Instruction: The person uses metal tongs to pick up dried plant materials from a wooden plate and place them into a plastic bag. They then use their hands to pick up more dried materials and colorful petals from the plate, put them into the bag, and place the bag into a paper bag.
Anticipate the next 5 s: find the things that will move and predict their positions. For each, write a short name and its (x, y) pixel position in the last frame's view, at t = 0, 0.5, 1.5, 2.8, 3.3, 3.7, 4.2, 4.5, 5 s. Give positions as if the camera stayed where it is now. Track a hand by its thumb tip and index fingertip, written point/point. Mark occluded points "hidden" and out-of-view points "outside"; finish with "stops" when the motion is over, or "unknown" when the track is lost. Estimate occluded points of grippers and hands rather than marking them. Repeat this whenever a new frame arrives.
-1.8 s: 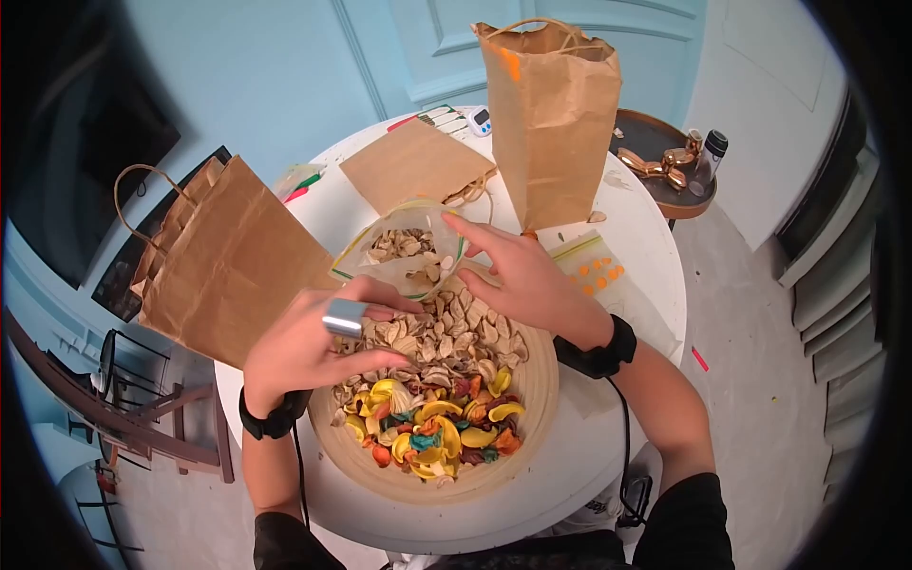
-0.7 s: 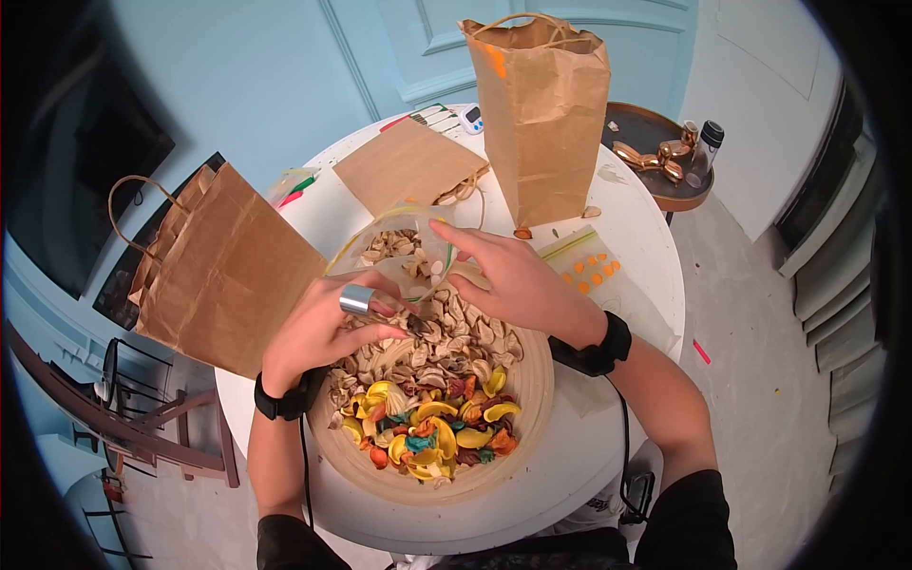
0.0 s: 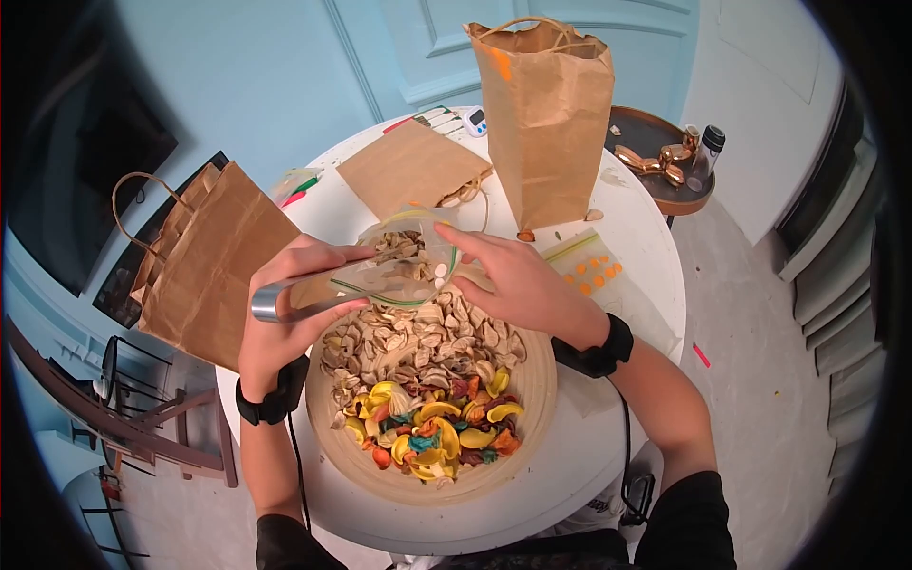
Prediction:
metal tongs: (325, 289) (370, 318) (381, 292) (395, 295) (323, 279) (409, 311) (407, 297) (389, 287) (410, 307)
left hand: (367, 312)/(335, 263) (401, 360)/(393, 309) (401, 344)/(396, 290) (419, 333)/(406, 305) (375, 316)/(337, 262) (430, 366)/(422, 313) (426, 349)/(414, 297) (416, 336)/(400, 279) (419, 349)/(413, 293)

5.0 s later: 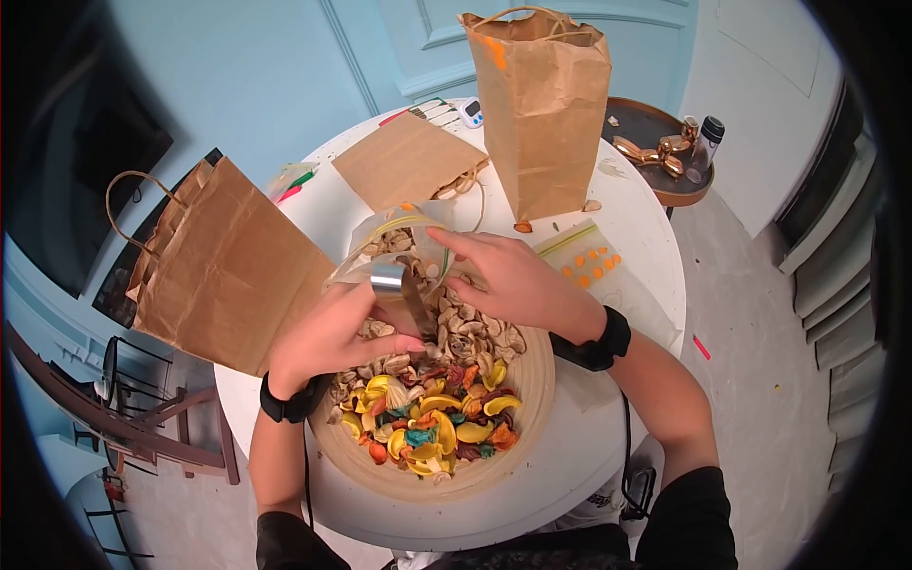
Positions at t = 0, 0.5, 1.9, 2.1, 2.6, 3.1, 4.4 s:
metal tongs: (405, 299) (384, 297) (362, 296) (360, 296) (366, 304) (354, 302) (336, 302)
left hand: (414, 342)/(408, 285) (401, 339)/(388, 297) (387, 342)/(377, 297) (398, 339)/(384, 290) (395, 340)/(385, 303) (391, 335)/(377, 308) (366, 351)/(359, 318)

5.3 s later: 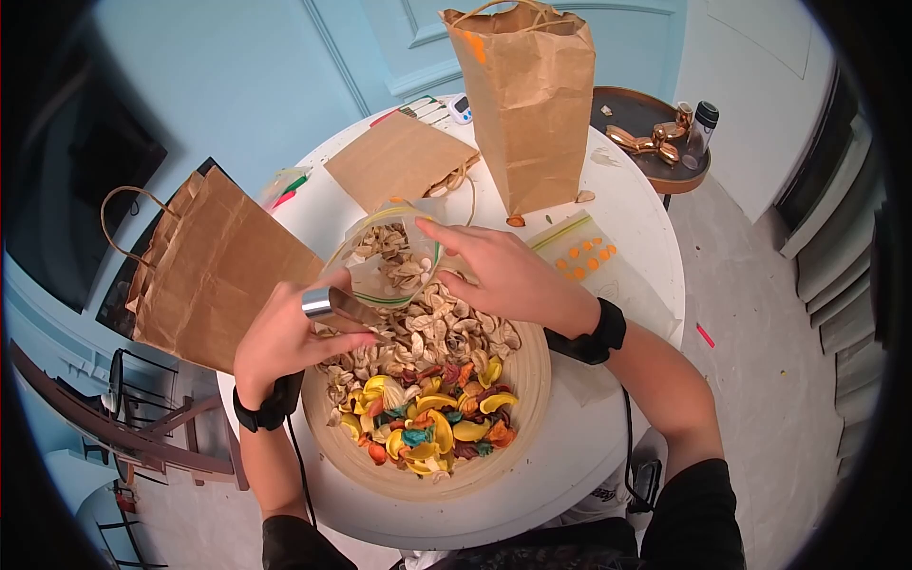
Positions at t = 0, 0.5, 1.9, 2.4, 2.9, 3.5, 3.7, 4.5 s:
metal tongs: (342, 312) (283, 315) (361, 318) (336, 316) (379, 306) (370, 311) (360, 314) (302, 284)
left hand: (375, 348)/(353, 317) (340, 326)/(297, 294) (388, 350)/(374, 318) (371, 351)/(359, 303) (407, 350)/(398, 325) (406, 352)/(388, 325) (402, 350)/(388, 320) (355, 303)/(317, 255)

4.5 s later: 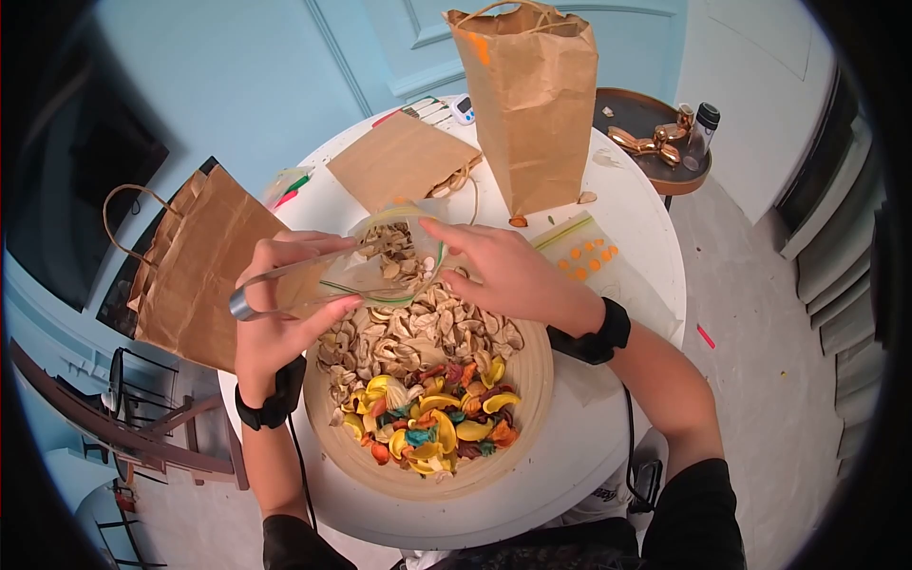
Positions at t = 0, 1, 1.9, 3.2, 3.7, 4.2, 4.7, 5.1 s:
metal tongs: (306, 284) (461, 320) (495, 246) (457, 227) (469, 266) (444, 286) stops
clear zip bag with dried plant pieces: (390, 254) (376, 261) (373, 272) (378, 268) stops
left hand: (359, 302)/(322, 254) (379, 339)/(381, 278) (351, 367)/(341, 310) (358, 368)/(342, 303) (360, 370)/(341, 302) unknown
right hand: (447, 276)/(428, 222) (445, 340)/(483, 319) (486, 220)/(517, 234) (468, 199)/(496, 230) (465, 234)/(493, 247) (438, 270)/(467, 278) (430, 278)/(456, 276) (432, 285)/(454, 280)

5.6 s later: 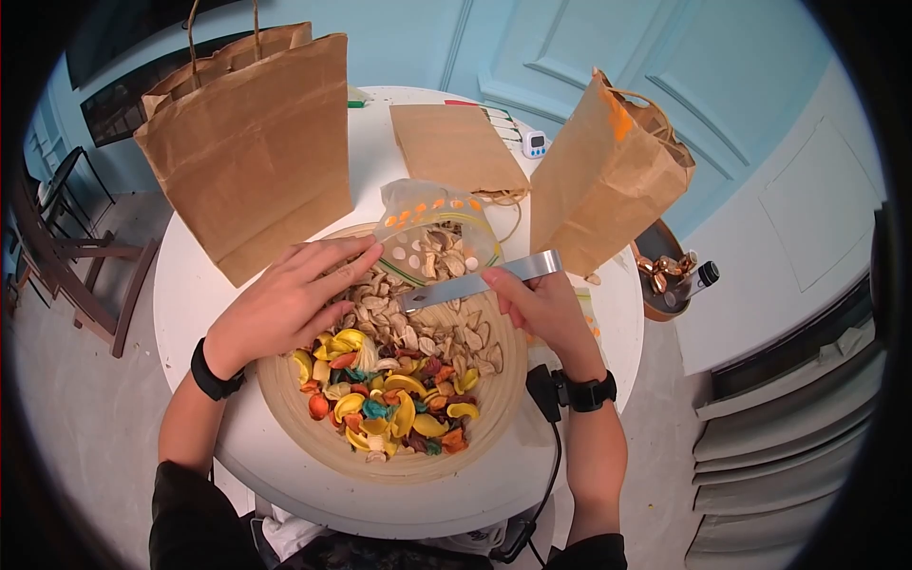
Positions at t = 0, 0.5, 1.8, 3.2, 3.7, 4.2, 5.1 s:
metal tongs: (480, 282) (505, 266) (479, 288) (528, 269) (538, 307) (524, 310) (516, 302)
clear zip bag with dried plant pieces: (436, 235) (431, 234) (416, 237) (414, 234) (418, 238) stops
yellow dried petal: (467, 379) (467, 379) (467, 379) (467, 379) (467, 379) (462, 379) (452, 352)
left hand: (344, 307)/(381, 247) (343, 305)/(379, 246) (344, 295)/(371, 233) (328, 295)/(351, 275) (334, 292)/(355, 269) (337, 297)/(360, 274) (343, 297)/(364, 262)
right hand: (483, 267)/(500, 299) (529, 247)/(538, 289) (484, 275)/(497, 298) (551, 245)/(562, 284) (560, 275)/(558, 283) (546, 270)/(552, 295) (538, 268)/(549, 298)

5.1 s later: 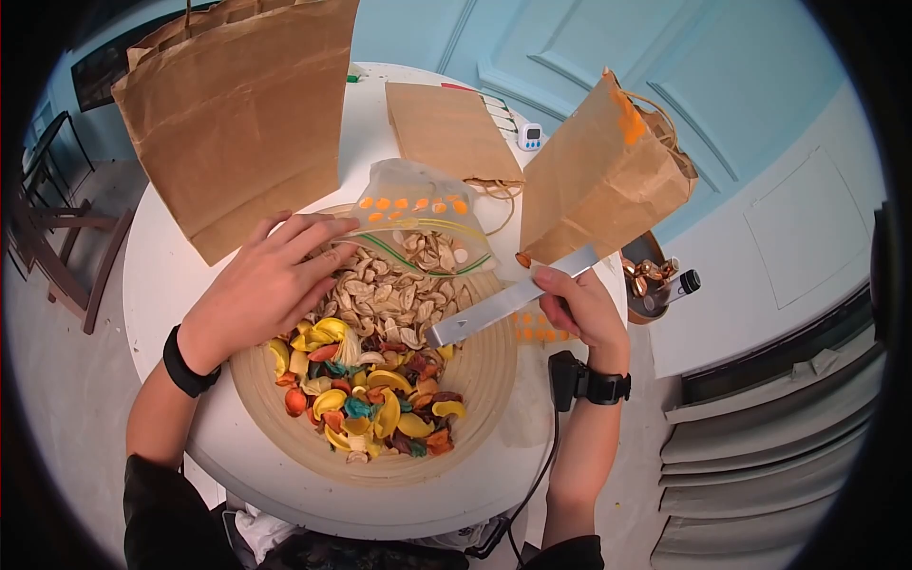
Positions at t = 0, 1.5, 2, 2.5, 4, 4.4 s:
metal tongs: (510, 298) (511, 294) (529, 280) (512, 275) (522, 234) (527, 241)
clear zip bag with dried plant pieces: (419, 224) (420, 224) (420, 225) (419, 224) (406, 218) (393, 220)
left hand: (327, 283)/(352, 246) (328, 288)/(353, 252) (328, 288)/(353, 253) (327, 286)/(353, 247) (323, 273)/(368, 216) (305, 248)/(328, 218)
right hand: (536, 264)/(544, 297) (531, 264)/(541, 297) (559, 254)/(558, 276) (534, 249)/(546, 295) (549, 225)/(540, 272) (566, 232)/(553, 276)

